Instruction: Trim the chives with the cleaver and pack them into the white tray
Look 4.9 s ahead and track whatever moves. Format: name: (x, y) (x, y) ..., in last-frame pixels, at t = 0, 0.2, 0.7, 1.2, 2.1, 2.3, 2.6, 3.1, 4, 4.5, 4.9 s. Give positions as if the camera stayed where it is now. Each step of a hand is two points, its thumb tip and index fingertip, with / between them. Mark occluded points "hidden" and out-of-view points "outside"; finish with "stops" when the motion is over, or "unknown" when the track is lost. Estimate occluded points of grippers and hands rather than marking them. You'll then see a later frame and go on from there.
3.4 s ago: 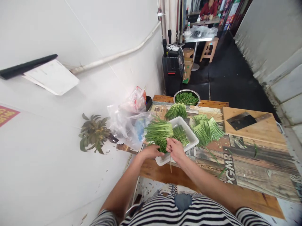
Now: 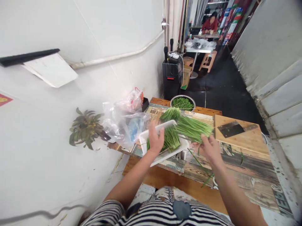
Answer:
skewered chive bunch: (177, 130) (172, 129) (175, 138) stops
skewered chive bunch: (201, 132) (201, 132) (201, 132) (201, 132) (202, 132) (202, 133) (202, 133) (206, 141) (156, 143) (157, 141) (153, 141)
left hand: (162, 127)/(156, 118) (165, 126)/(162, 115) (180, 136)/(182, 130) (180, 136)/(181, 129) (181, 135)/(182, 128) (181, 134)/(182, 128) (182, 132)/(182, 125) (179, 118)/(189, 121) unknown

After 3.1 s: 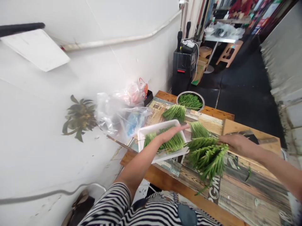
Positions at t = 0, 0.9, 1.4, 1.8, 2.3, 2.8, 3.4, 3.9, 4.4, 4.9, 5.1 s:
skewered chive bunch: (208, 156) (152, 142) (154, 141) (150, 140) (155, 140) (155, 140) (155, 140) hidden hidden hidden hidden
skewered chive bunch: (199, 131) (199, 131) (199, 131) (199, 131) (199, 131) (198, 131) (195, 128) (150, 139) (152, 139) (151, 142) (153, 140)
right hand: (220, 143)/(217, 148) (150, 131)/(150, 132) (152, 132)/(155, 130) (149, 137)/(146, 133) (184, 130)/(181, 123) (203, 125)/(202, 125) (204, 125)/(205, 128) (151, 132)/(156, 132) (152, 129)/(155, 129) (148, 135)/(155, 135) unknown

